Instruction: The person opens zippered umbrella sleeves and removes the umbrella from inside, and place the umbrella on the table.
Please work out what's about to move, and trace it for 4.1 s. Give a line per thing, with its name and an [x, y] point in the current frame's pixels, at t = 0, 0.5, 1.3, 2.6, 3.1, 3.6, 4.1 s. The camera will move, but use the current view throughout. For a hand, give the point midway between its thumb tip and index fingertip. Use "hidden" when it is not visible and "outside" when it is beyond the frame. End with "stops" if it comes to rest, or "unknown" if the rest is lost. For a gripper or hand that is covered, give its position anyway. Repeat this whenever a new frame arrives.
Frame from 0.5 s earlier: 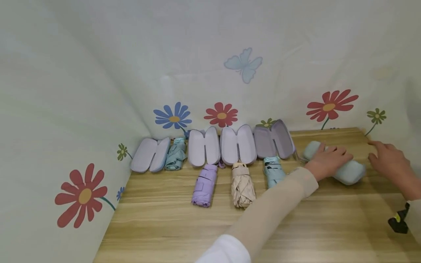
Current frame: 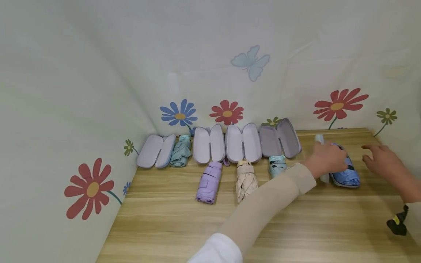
blue folded umbrella with black trim: [345, 167] [345, 167] [344, 157] [344, 157] [344, 157] [344, 155] [351, 156]

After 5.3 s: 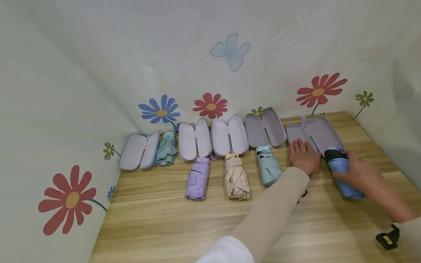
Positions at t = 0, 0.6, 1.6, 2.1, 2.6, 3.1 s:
pale blue zippered umbrella case with gray lining: [314, 137] [314, 136] [312, 132] [314, 135] [305, 129] [300, 126]
blue folded umbrella with black trim: [343, 172] [345, 187] [334, 178] [336, 183] [325, 175] [317, 169]
left hand: [307, 146] [307, 145] [308, 142] [333, 159] [324, 154] [315, 149]
right hand: [335, 162] [333, 174] [323, 164] [345, 140] [342, 140] [341, 142]

